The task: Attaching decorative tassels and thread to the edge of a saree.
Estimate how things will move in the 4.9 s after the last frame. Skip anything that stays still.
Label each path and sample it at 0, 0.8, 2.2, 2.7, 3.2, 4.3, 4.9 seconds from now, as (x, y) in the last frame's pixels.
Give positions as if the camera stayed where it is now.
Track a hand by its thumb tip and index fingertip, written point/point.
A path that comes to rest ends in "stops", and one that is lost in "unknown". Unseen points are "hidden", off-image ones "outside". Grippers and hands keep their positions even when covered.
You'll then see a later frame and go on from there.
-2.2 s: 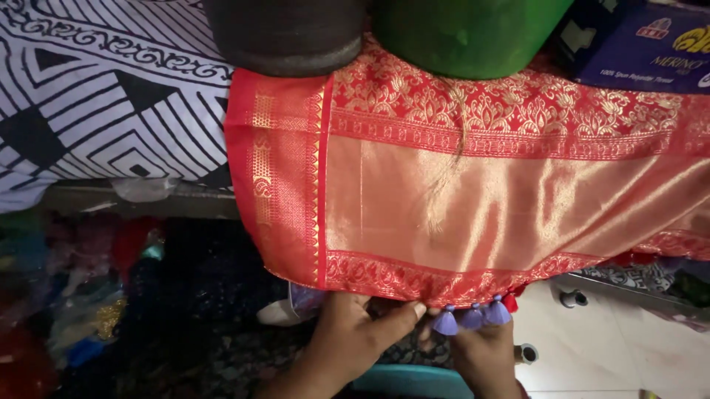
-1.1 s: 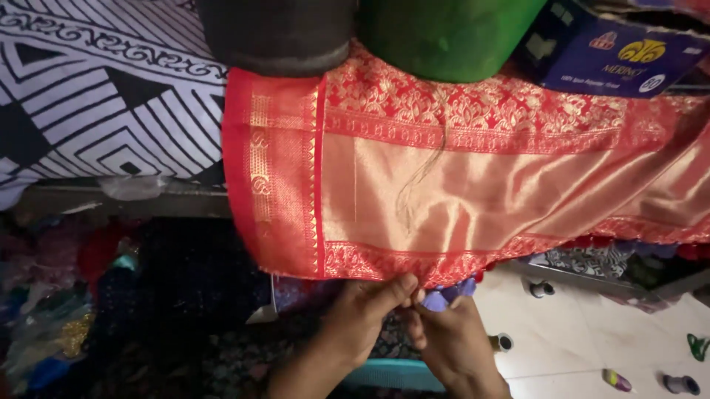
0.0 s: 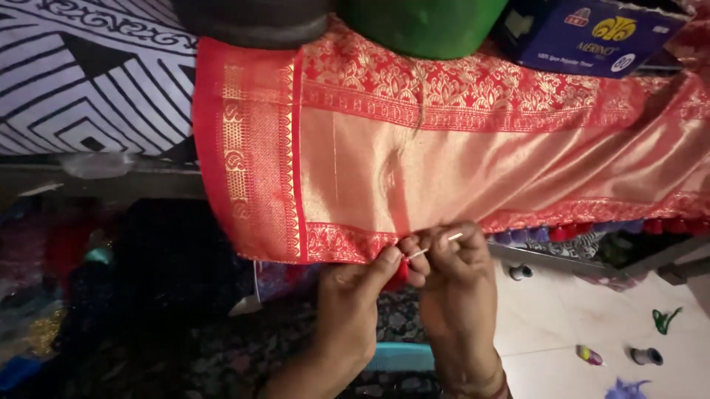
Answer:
red and gold saree: (444, 161) (436, 157) (459, 146) (445, 159) (440, 152) (410, 154) (411, 152)
red thread bundle: (398, 274) (403, 272) (545, 154) (533, 309) (377, 315) (325, 307) (354, 267)
teal comb: (394, 357) (394, 357) (394, 357) (394, 357) (394, 357) (394, 357) (432, 275)
left hand: (396, 252)/(412, 265) (396, 254)/(414, 268) (384, 239)/(401, 242) (367, 269)/(374, 249) (364, 258)/(372, 258) (381, 238)/(376, 217) (383, 239)/(384, 247)

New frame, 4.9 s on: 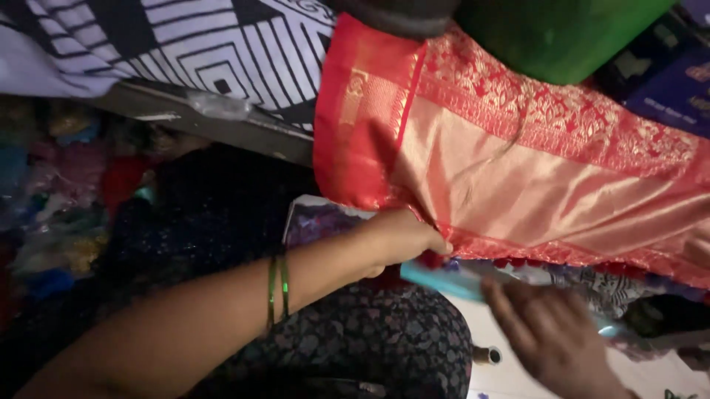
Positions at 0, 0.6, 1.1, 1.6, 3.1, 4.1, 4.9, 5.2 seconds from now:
red and gold saree: (499, 172) (503, 172) (497, 164) (498, 175) (514, 179) (509, 182) (502, 173) (496, 172)
red thread bundle: (410, 269) (415, 270) (396, 285) (416, 273) (427, 275) (406, 265) hidden hidden
teal comb: (499, 297) (493, 299) (509, 327) (493, 314) (386, 358) stops
thin gold thread strand: hidden hidden hidden hidden hidden hidden (518, 166) (494, 191)
left hand: (448, 250)/(444, 258) (444, 255)/(436, 264) (444, 244)/(441, 258) (442, 250)/(437, 255) (432, 270)/(435, 286) (432, 274)/(425, 264) (443, 262)/(442, 256) (438, 262)/(428, 266)
right hand: (529, 309)/(502, 277) (515, 298)/(501, 276) (528, 371)/(503, 343) (500, 321)/(472, 297) (454, 294)/(437, 272) (448, 267)/(432, 280) (521, 164)/(528, 158) (511, 215)/(518, 222)

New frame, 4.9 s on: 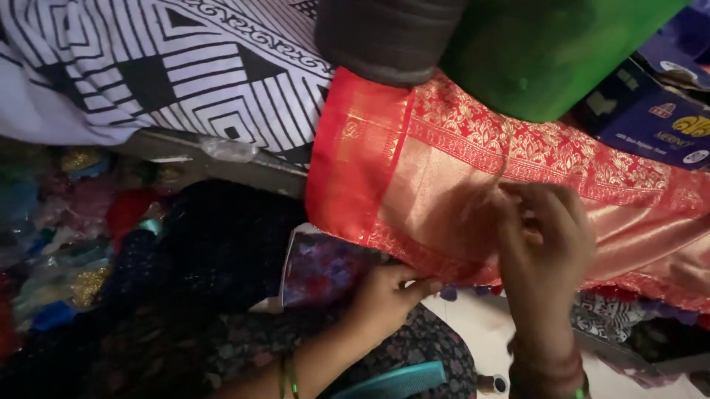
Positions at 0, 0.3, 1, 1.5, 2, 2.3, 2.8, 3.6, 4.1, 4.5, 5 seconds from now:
red and gold saree: (488, 199) (483, 198) (493, 201) (498, 199) (490, 200) (487, 198) (492, 191) (496, 206) (495, 204) (498, 206) (504, 206)
thin gold thread strand: (499, 195) (480, 218) (442, 263) (421, 289) (429, 318) (436, 304) (457, 294) (447, 293) (442, 292) (441, 295) (441, 298)
left hand: (439, 286)/(438, 281) (433, 287)/(425, 291) (430, 278)/(442, 288) (435, 287)/(442, 296) (434, 277)/(443, 289) (438, 285)/(444, 293) (439, 297)/(436, 301) (418, 294)/(414, 285) (428, 297)/(430, 296) (426, 295)/(418, 294) (429, 295)/(426, 296)
right hand: (502, 193)/(508, 187) (497, 240)/(503, 246) (613, 371)/(590, 355) (436, 343)/(424, 292) (462, 382)/(472, 334) (424, 345)/(439, 306) (485, 293)/(482, 278) (427, 265)/(419, 251) (471, 308)/(467, 294) (436, 301)/(423, 285) (444, 301)/(445, 279)

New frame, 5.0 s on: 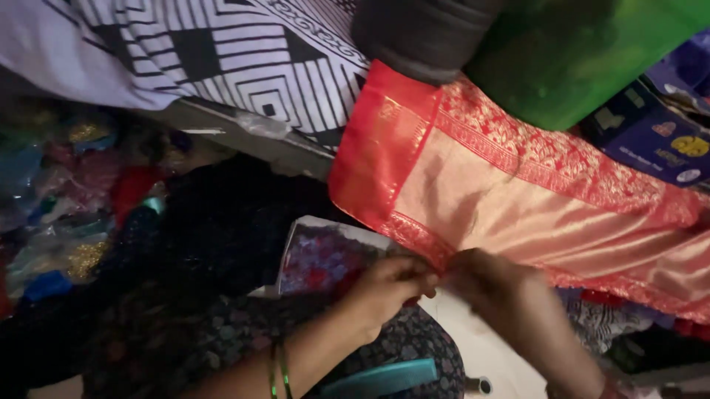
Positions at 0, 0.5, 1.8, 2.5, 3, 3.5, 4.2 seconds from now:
red thread bundle: hidden hidden (402, 276) (414, 285) (405, 281) (425, 278) hidden
thin gold thread strand: (445, 284) (445, 286) (438, 292) (432, 284) (431, 280) (431, 279) (440, 281)
right hand: (448, 286)/(451, 267) (474, 310)/(458, 295) (453, 310)/(455, 295) (440, 284)/(436, 283) (440, 283)/(436, 283) (437, 282)/(435, 284) (451, 288)/(456, 265)

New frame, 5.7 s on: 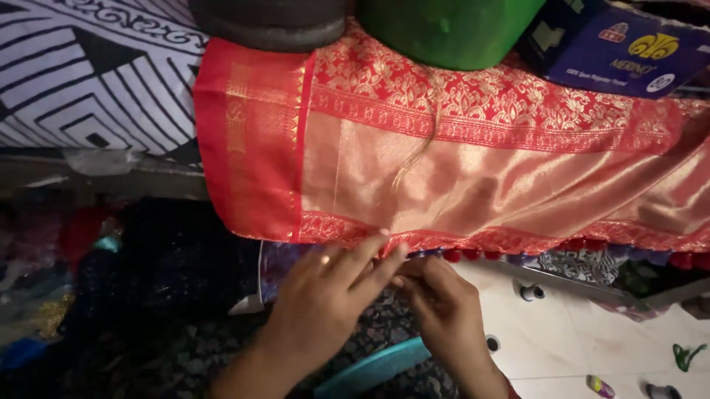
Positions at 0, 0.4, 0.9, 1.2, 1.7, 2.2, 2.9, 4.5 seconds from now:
red thread bundle: hidden hidden (371, 262) (373, 268) hidden hidden (383, 282) (382, 265)
left hand: (369, 280)/(392, 250) (372, 271)/(370, 261) (392, 269)/(385, 266) (391, 280)/(387, 272) (368, 274)/(363, 267) (385, 282)/(381, 277) (374, 262)/(371, 261) (373, 259)/(370, 260)
right hand: (400, 284)/(398, 273) (406, 279)/(399, 261) (399, 293)/(398, 279) (415, 264)/(414, 252) (390, 276)/(381, 255) (398, 283)/(398, 270) (421, 278)/(423, 269) outside

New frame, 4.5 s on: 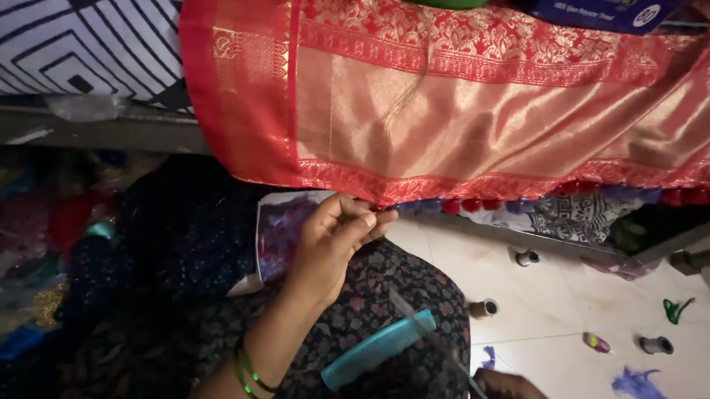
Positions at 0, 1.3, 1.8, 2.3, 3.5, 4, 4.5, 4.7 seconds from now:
red and gold saree: (438, 116) (439, 105) stops
red thread bundle: (375, 224) (362, 229) (350, 238) (353, 231) (355, 262) (281, 330) (273, 336) (302, 253)
black-handled scissors: (449, 355) (520, 276) (503, 267) (515, 272) (449, 262) (327, 367) stops
left hand: (367, 218)/(363, 219) (393, 207)/(398, 198) (395, 213)/(397, 204) (372, 199)/(380, 201) (358, 238)/(369, 246) (277, 390)/(288, 397) (236, 388)/(252, 391) (245, 289)/(262, 292)
right hand: (486, 378)/(474, 382) (571, 332)/(564, 292) (545, 319)/(559, 297) (549, 323)/(547, 283) (481, 314)/(501, 287) unknown

